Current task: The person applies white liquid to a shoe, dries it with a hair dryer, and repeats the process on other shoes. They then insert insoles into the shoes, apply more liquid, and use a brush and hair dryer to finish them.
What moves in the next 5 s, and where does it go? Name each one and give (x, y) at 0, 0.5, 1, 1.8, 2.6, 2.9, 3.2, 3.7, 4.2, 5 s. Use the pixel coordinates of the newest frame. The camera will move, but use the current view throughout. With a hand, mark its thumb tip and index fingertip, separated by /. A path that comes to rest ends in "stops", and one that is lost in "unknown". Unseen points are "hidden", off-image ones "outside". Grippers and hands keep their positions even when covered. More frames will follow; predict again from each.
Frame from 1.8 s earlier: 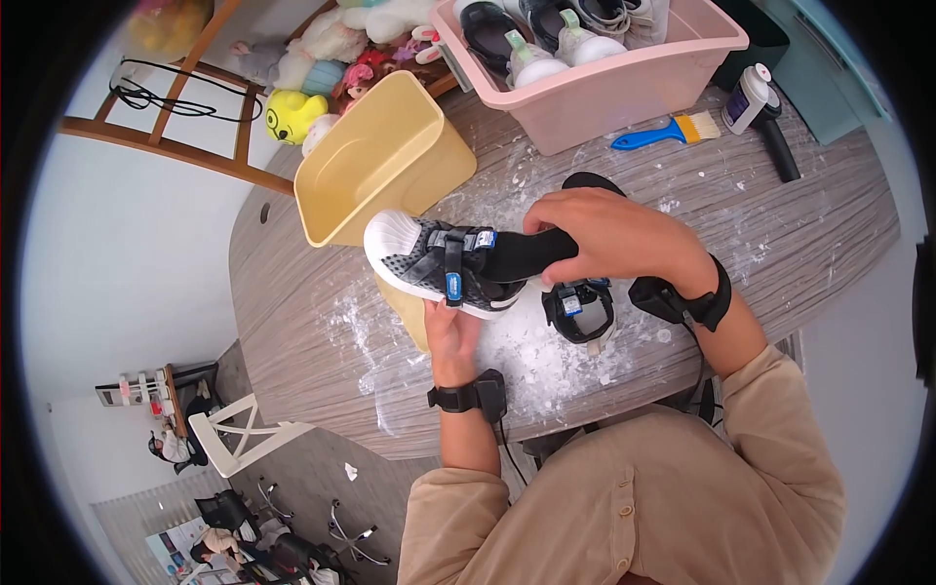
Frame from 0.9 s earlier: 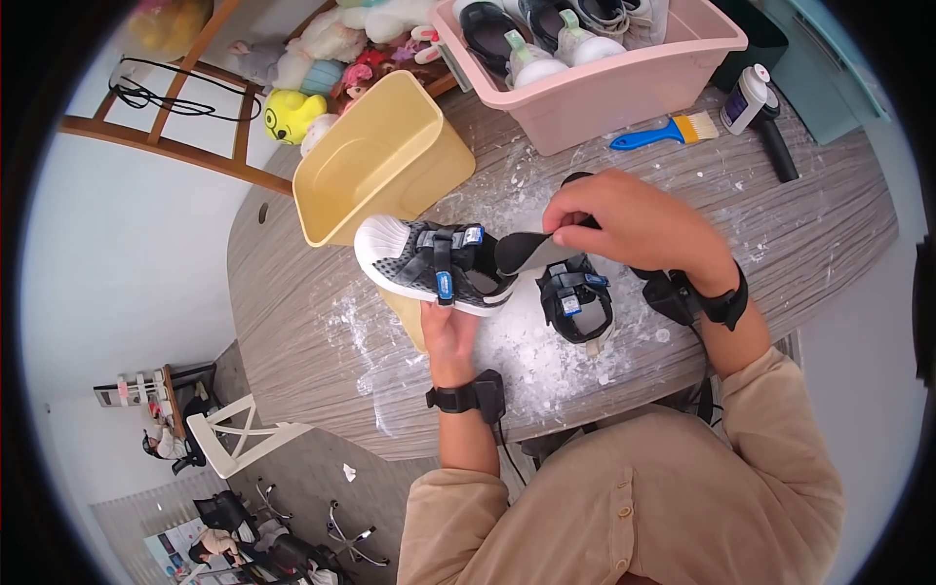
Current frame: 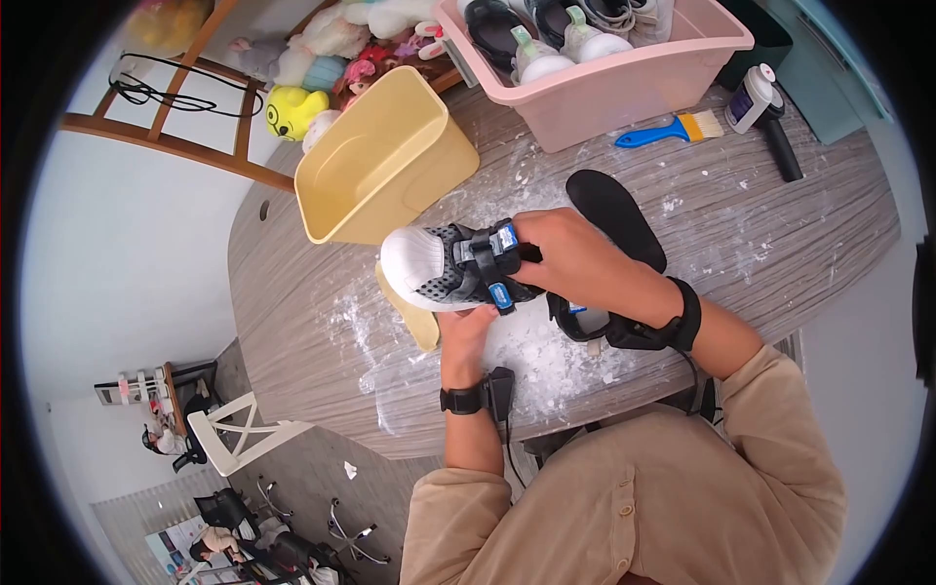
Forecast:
black insole: (528, 253) (546, 256) (527, 260) (530, 277) (499, 296) (507, 306) (510, 317) (494, 327) (488, 322) (492, 315)
left hand: (495, 307)/(473, 259) (497, 306)/(473, 255) (500, 307)/(478, 255) (483, 309)/(474, 257) (447, 301)/(455, 256) (456, 305)/(460, 257) (460, 300)/(464, 258) (422, 292)/(462, 261) (437, 294)/(465, 265) (438, 293)/(470, 263)
right hand: (513, 273)/(515, 253) (552, 272)/(553, 253) (514, 269)/(517, 261) (520, 291)/(525, 282) (554, 304)/(524, 299) (544, 343)/(530, 324) (544, 353)/(548, 333) (545, 367)/(513, 329) (535, 372)/(499, 338) (548, 361)/(512, 332)

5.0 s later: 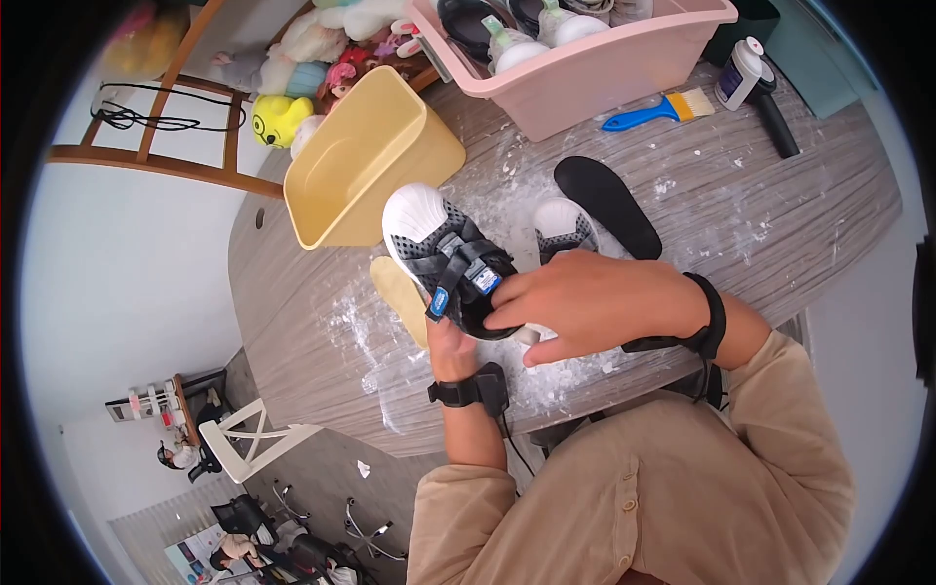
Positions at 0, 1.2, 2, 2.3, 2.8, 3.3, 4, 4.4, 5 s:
gray and white child's sneaker: (450, 260) (471, 254) (483, 252) (488, 249) (469, 247) (469, 249) (471, 246) (457, 245) (471, 248)
black insole: (480, 312) (483, 292) (495, 306) (499, 302) (478, 282) (477, 267) (481, 275) (456, 277) (467, 283)
left hand: (429, 291)/(460, 259) (442, 277)/(474, 255) (457, 278)/(481, 250) (459, 281)/(481, 253) (429, 270)/(461, 243) (436, 265)/(461, 244) (440, 264)/(444, 245) (421, 267)/(423, 254) (390, 279)/(395, 268)
right hand: (538, 355)/(501, 327) (529, 321)/(483, 309) (540, 310)/(507, 293) (543, 306)/(511, 290) (545, 293)/(505, 259) (599, 172)/(575, 126) (602, 182)/(598, 148) (603, 180)/(599, 159) (599, 173)/(592, 150)

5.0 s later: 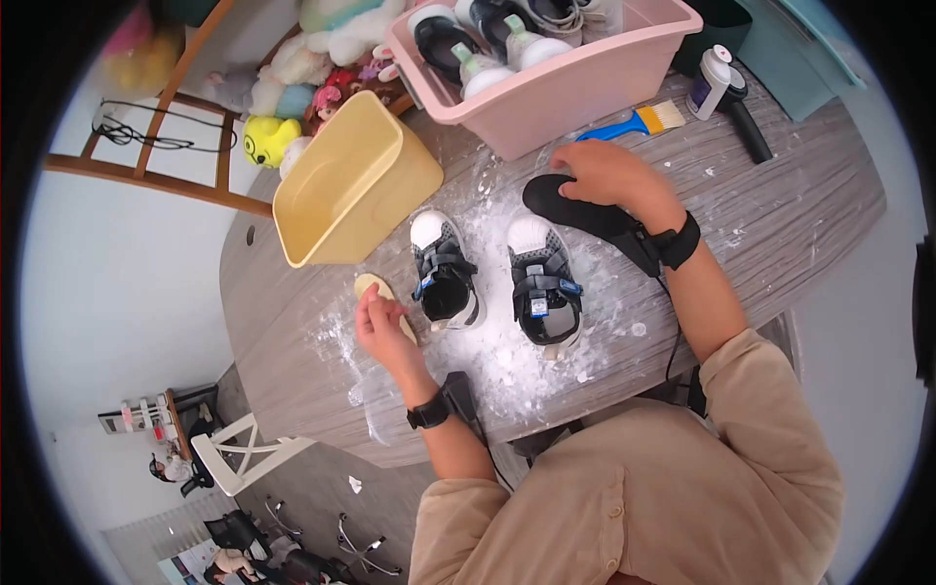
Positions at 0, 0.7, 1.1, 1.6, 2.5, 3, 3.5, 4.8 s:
gray and white child's sneaker: (443, 271) (443, 271) (443, 271) (417, 286) (398, 303) stops
gray and white child's sneaker: (543, 282) (543, 282) (538, 309) (542, 304) (488, 249) (460, 250) (452, 248) (439, 249)
black insole: (582, 209) (591, 206) (591, 206) (591, 206) (565, 214) (555, 217) (529, 221) (529, 239)
left hand: (371, 296)/(376, 285) (537, 313)/(510, 261) (486, 309)/(460, 277) (439, 335)/(426, 320) (462, 262)/(492, 240) (428, 267)/(469, 240) (423, 271)/(457, 237) (419, 272)/(442, 238)
right hand: (568, 190)/(563, 168) (551, 289)/(532, 250) (546, 307)/(519, 276) (547, 289)/(525, 269) (530, 250)/(508, 209) (577, 236)/(565, 199) (552, 241)/(533, 211) (562, 241)/(519, 213)

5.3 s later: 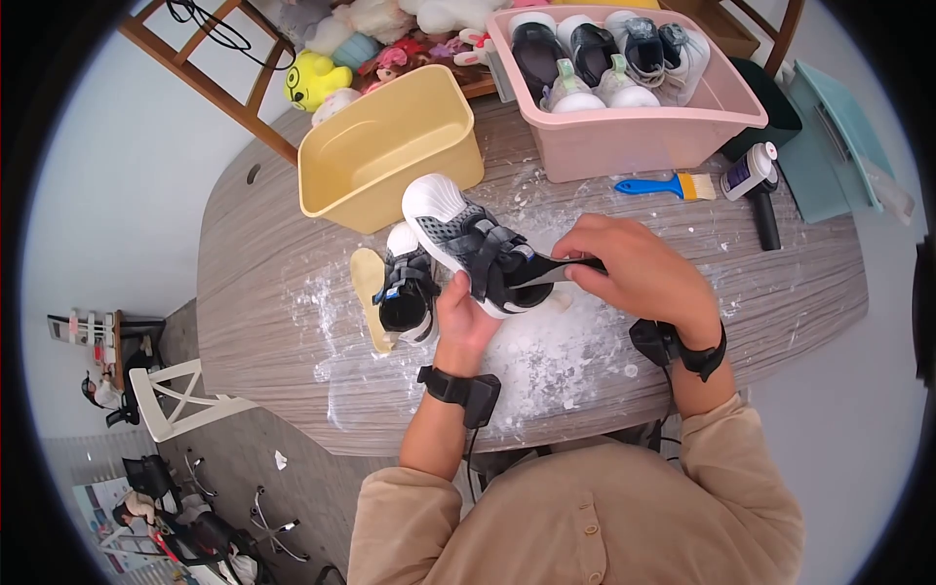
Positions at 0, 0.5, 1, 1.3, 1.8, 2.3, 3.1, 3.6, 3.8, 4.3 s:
black insole: (550, 268) (558, 270) (569, 248) (584, 255) (582, 252) (572, 256) (565, 258) (558, 261) (573, 261) hidden
left hand: (456, 273)/(484, 233) (487, 282)/(498, 232) (510, 285)/(511, 241) (503, 283)/(507, 239) (499, 280)/(503, 237) (505, 285)/(514, 239) (499, 282)/(506, 237) (488, 281)/(503, 233) (492, 286)/(514, 239) (478, 281)/(509, 239)
right hand: (577, 273)/(570, 259) (554, 253)/(553, 233) (554, 260)/(531, 187) (586, 283)/(577, 218) (585, 260)/(586, 252) (559, 266)/(560, 257) (554, 271)/(557, 256) (566, 272)/(575, 260) (563, 270)/(571, 262) (549, 309)/(546, 294)

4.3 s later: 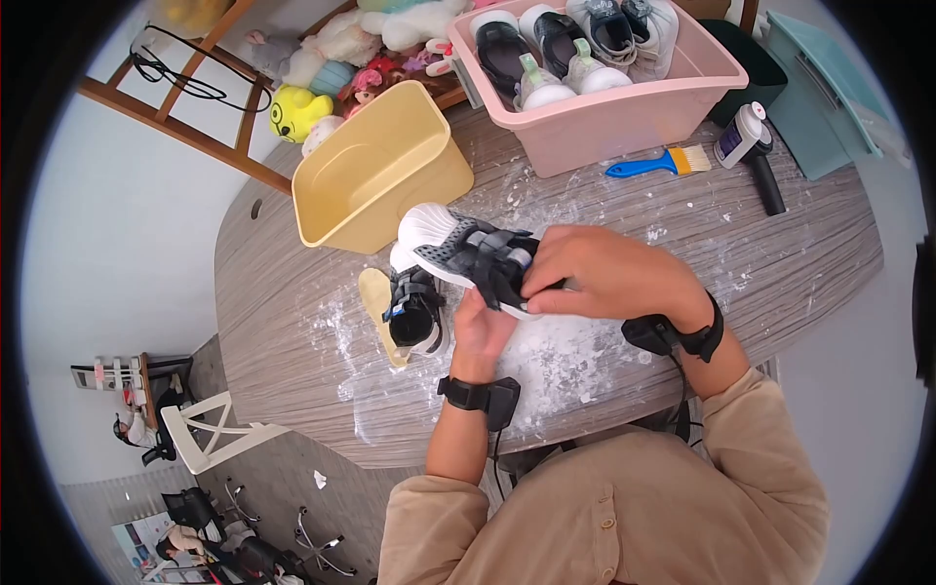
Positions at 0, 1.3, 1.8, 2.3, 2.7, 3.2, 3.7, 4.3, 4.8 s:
gray and white child's sneaker: (471, 259) (491, 272) (520, 270) (500, 270) (514, 267) (524, 271) (464, 254) (505, 259) (502, 257)
black insole: hidden hidden hidden hidden hidden hidden (505, 269) (542, 300) (554, 301)
left hand: (473, 289)/(501, 243) (505, 307)/(483, 244) (527, 314)/(497, 250) (515, 309)/(479, 249) (526, 306)/(492, 240) (532, 307)/(496, 241) (447, 279)/(472, 237) (482, 275)/(507, 253) (494, 275)/(512, 249)
right hand: (542, 310)/(538, 294) (571, 271)/(570, 261) (579, 283)/(574, 274) (564, 278)/(557, 268) (562, 284)/(558, 277) (558, 281)/(554, 275) (543, 267)/(542, 239) (542, 276)/(530, 248) (521, 260)/(526, 253)

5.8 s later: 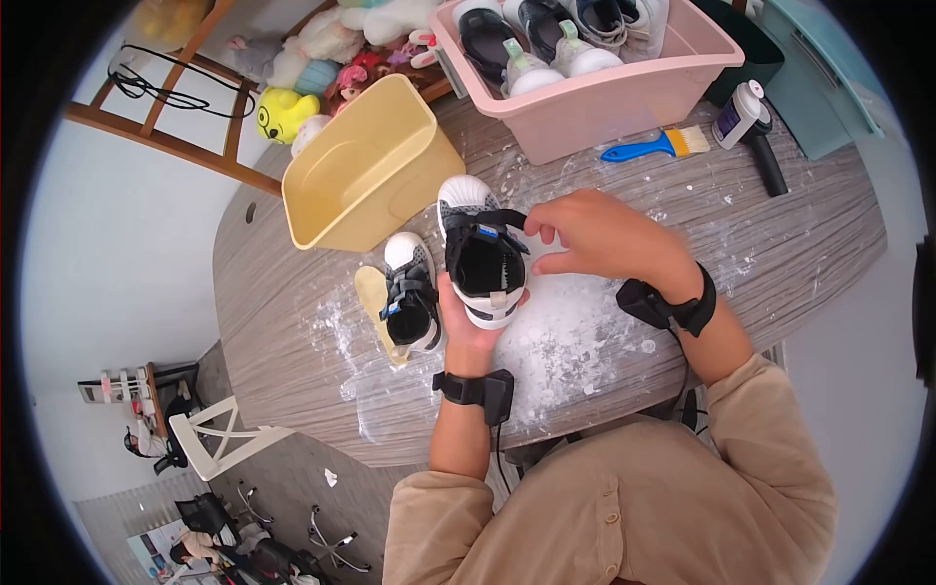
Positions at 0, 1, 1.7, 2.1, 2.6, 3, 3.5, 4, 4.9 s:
gray and white child's sneaker: (483, 250) (515, 257) (501, 255) (530, 268) (538, 293) (511, 285) (490, 273) (492, 265) (479, 253)
black insole: (486, 268) (525, 290) (505, 255) (529, 305) (546, 319) (528, 307) (509, 299) (509, 282) (494, 260)
left hand: (441, 263)/(497, 242) (482, 264)/(519, 246) (466, 260)/(519, 242) (496, 281)/(534, 267) (503, 280)/(522, 240) (483, 266)/(491, 245) (456, 268)/(467, 249) (466, 270)/(464, 241) (453, 266)/(446, 245)
right hand: (543, 250)/(545, 236) (557, 174)/(560, 166) (556, 233)/(577, 209) (542, 183)/(560, 186) (513, 244)/(534, 234) (513, 242)/(529, 228) (537, 306)/(544, 293) (539, 304)/(546, 295) (523, 277)/(527, 268)

